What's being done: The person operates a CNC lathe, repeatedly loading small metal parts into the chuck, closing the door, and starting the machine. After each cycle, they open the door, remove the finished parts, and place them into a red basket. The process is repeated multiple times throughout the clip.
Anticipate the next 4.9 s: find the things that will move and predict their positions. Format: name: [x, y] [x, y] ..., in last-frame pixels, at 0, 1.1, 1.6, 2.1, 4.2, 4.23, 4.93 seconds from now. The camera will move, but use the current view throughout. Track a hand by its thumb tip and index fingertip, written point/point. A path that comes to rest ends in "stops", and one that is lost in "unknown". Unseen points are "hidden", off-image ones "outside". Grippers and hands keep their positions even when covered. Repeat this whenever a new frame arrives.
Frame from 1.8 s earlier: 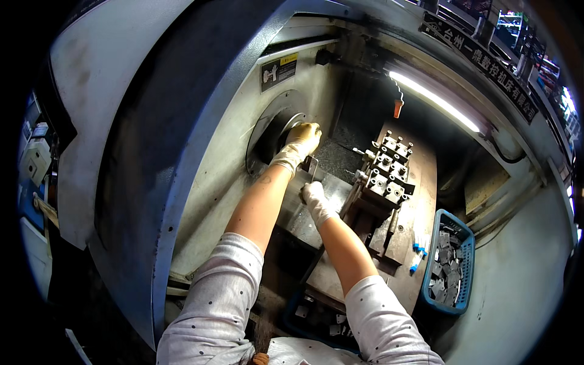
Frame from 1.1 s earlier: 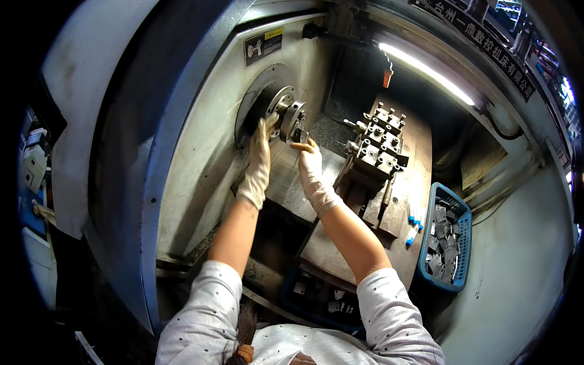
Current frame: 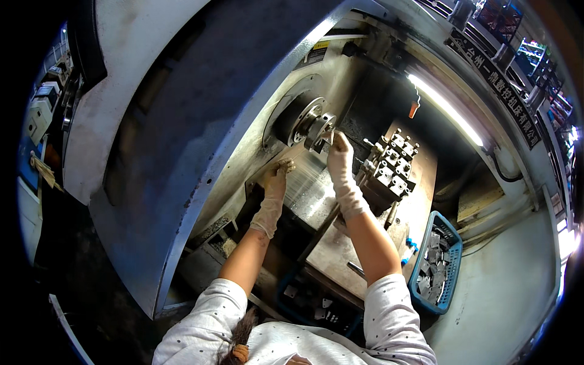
L-shaped hex key: [332, 138] [317, 166] stops
machined square metal plate: [328, 130] [330, 132] [403, 232] hidden hidden hidden hidden
red air blow gun with hose: hidden hidden hidden [366, 342] [310, 163] [308, 164] [310, 160]
left hand: [286, 165]/[291, 161] [315, 141]/[314, 134] [291, 236]/[285, 224] [324, 300]/[321, 292] [180, 319]/[181, 317] [180, 318]/[181, 316] [184, 324]/[186, 323]
right hand: [330, 152]/[325, 138] [325, 129]/[328, 136] [392, 229]/[407, 217] [386, 321]/[403, 314] [293, 161]/[294, 161] [291, 163]/[293, 163] [299, 156]/[301, 156]

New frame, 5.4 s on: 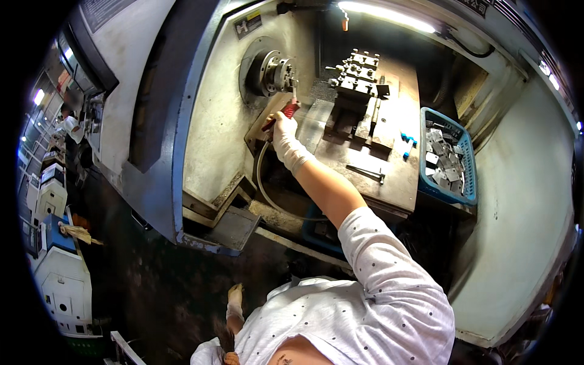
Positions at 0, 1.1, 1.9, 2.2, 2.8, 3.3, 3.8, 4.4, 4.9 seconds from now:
L-shaped hex key: hidden [293, 104] [293, 104] [293, 104] [293, 104] [293, 104] [293, 104] [293, 104] [291, 86]
square metal plate with holes: hidden hidden [343, 234] [331, 237] [315, 210] [278, 72] [280, 71] [283, 75] [287, 76]
red air blow gun with hose: [287, 110] [401, 249] [423, 253] hidden hidden hidden hidden hidden hidden
left hand: [240, 284]/[242, 283] [361, 237]/[359, 230] [342, 231]/[341, 230] [326, 237]/[325, 233] [304, 206]/[308, 203] [281, 73]/[276, 71] [277, 67]/[276, 59] [287, 80]/[276, 56] [289, 86]/[278, 65]
right hand: [272, 112]/[270, 115] [390, 259]/[401, 254] [384, 265]/[387, 259] [346, 234]/[340, 234] [334, 212]/[329, 195] [392, 233]/[390, 225] [392, 227]/[391, 219] [315, 141]/[309, 138] [296, 93]/[289, 76]

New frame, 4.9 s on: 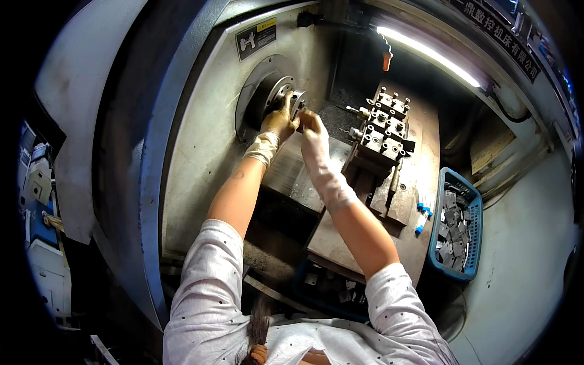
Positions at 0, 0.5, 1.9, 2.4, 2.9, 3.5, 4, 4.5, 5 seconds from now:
L-shaped hex key: [302, 123] [296, 136] [299, 133] [308, 133] [303, 135] [310, 126] stops
left hand: [299, 120]/[289, 90] [298, 120]/[283, 94] [312, 93]/[302, 91] [301, 100]/[299, 91] [307, 94]/[305, 94] [315, 91]/[308, 86] [317, 101]/[314, 94] [317, 98]/[312, 92] [306, 106]/[302, 104]
right hand: [306, 133]/[302, 110] [306, 148]/[298, 137] [291, 144]/[283, 150] [301, 144]/[298, 149] [292, 148]/[292, 155] [305, 132]/[294, 145] [310, 130]/[305, 137] [308, 128]/[296, 145] [309, 127]/[297, 135]

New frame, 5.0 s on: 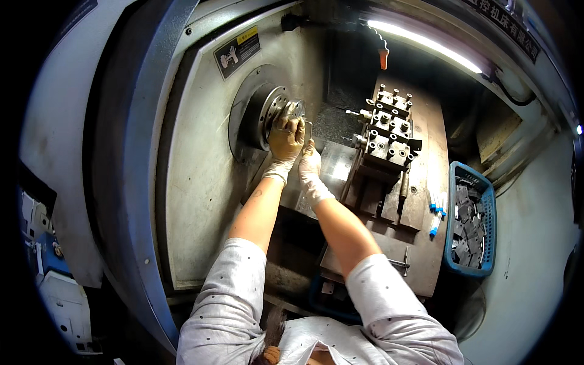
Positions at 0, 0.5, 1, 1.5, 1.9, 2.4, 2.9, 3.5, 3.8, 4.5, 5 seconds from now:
L-shaped hex key: [310, 133] [330, 157] [367, 202] [403, 250] hidden hidden hidden hidden hidden hidden hidden
round steel lathe chuck with plate fixture: [281, 116] [288, 114] [285, 151] [285, 151] [285, 151] hidden hidden hidden hidden hidden hidden
left hand: [303, 119]/[299, 118] [321, 99]/[314, 96] [358, 287]/[310, 268] [107, 222]/[57, 204] [198, 364]/[157, 359] unknown
right hand: [309, 139]/[298, 148] [329, 167]/[316, 185] [405, 249]/[402, 241] [345, 316]/[340, 314] [232, 358]/[226, 353] outside unknown

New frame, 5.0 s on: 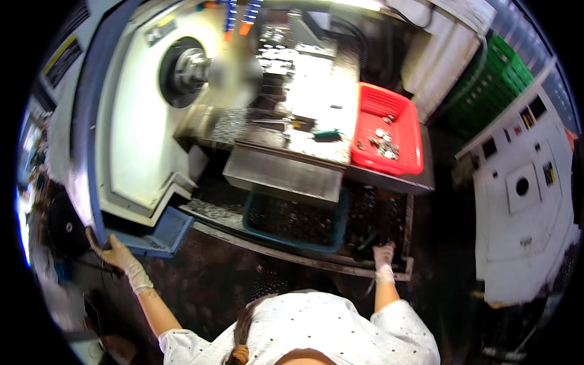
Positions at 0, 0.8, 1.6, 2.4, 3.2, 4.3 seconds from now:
blue sliding lathe door with one row of windows: [89, 132] [98, 134] [96, 130] [92, 131] [80, 179] [94, 136]
green air blow gun with hose: [370, 242] [206, 105] [215, 98] [328, 150] hidden hidden
left hand: [107, 237]/[87, 228] [117, 237]/[95, 226] [114, 237]/[92, 226] [113, 238]/[90, 227] [107, 234]/[88, 228] [115, 246]/[95, 238]
right hand: [395, 245]/[399, 246] [210, 97]/[214, 95] [208, 93]/[214, 89] [327, 154]/[325, 146] [316, 191]/[319, 184] [212, 87]/[213, 85]

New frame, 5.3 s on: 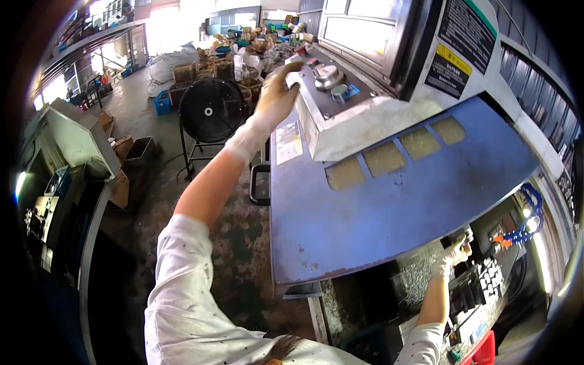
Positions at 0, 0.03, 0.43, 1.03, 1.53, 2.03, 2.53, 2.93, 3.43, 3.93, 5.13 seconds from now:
small metal blank: [466, 238] [468, 239] [467, 238] [476, 252] hidden hidden hidden hidden hidden hidden hidden
left hand: [295, 85]/[304, 65] [300, 81]/[311, 62] [305, 76]/[320, 56] [286, 164]/[284, 133] outside unknown
right hand: [462, 234]/[464, 242] [463, 234]/[465, 243] [463, 232]/[464, 241] [396, 288]/[401, 277] unknown

